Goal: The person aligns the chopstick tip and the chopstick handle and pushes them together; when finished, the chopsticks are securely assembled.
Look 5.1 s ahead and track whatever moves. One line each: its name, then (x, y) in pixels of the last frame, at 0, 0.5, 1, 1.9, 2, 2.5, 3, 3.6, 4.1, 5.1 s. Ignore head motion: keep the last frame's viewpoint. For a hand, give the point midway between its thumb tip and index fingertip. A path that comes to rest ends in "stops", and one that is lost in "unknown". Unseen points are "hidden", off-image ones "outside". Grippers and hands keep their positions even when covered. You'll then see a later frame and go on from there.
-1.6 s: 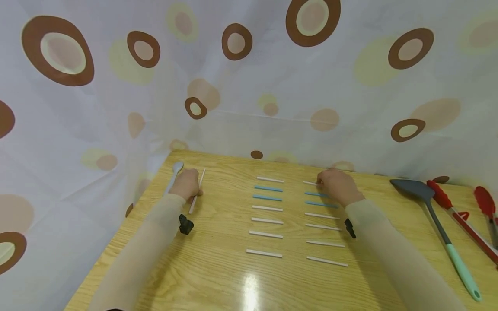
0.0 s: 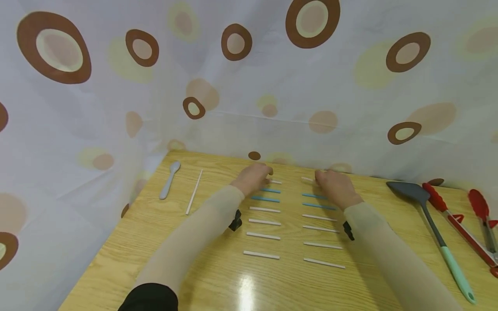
white chopstick handle: (272, 181) (274, 182) (274, 176) (279, 164) (280, 165) (280, 168) (280, 168) (281, 169) (282, 171) (280, 174)
white chopstick tip: (310, 180) (302, 171) (300, 169) (298, 166) (298, 167) (299, 171) (299, 172) (296, 173) (295, 174) (293, 174)
left hand: (277, 178) (277, 182) (273, 175) (280, 166) (280, 167) (281, 169) (281, 169) (281, 170) stops
right hand: (323, 182) (315, 174) (314, 173) (310, 171) (309, 172) (309, 174) (309, 176) (309, 175) (307, 177) (304, 176)

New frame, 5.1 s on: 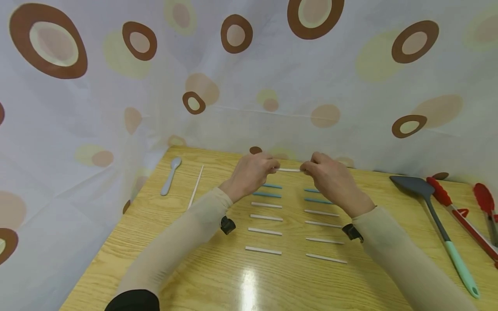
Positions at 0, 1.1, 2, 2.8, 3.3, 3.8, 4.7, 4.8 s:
white chopstick handle: (282, 170) (254, 173) (206, 193) (201, 203) (202, 205) (203, 205) (205, 201) (205, 201)
white chopstick tip: (295, 170) (268, 161) (217, 166) (209, 173) stops
left hand: (281, 169) (255, 177) (216, 180) (211, 188) (211, 187) (212, 187) (218, 179) (223, 178)
right hand: (307, 172) (312, 180) (320, 187) (320, 189) (323, 192) (323, 192) (326, 188) (326, 187)

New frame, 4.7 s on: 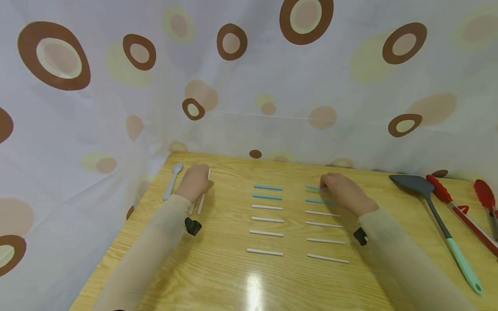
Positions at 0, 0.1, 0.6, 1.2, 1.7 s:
blue chopstick tip: (314, 187) (313, 187) (305, 178) (302, 180) (301, 179)
left hand: (218, 182) (223, 181) (256, 180) (275, 185) (273, 185)
right hand: (325, 189) (324, 187) (316, 179) (311, 180) (312, 180)

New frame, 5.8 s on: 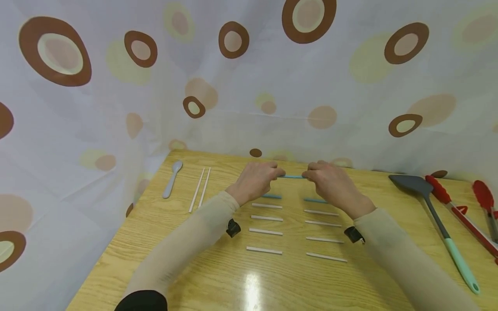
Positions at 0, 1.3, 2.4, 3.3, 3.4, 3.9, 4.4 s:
blue chopstick handle: (285, 176) (283, 178) (236, 193) (214, 201) stops
blue chopstick tip: (297, 177) (296, 178) (248, 164) (221, 174) stops
left hand: (282, 175) (282, 178) (249, 178) (225, 182) stops
right hand: (311, 178) (309, 178) (316, 188) (319, 199) stops

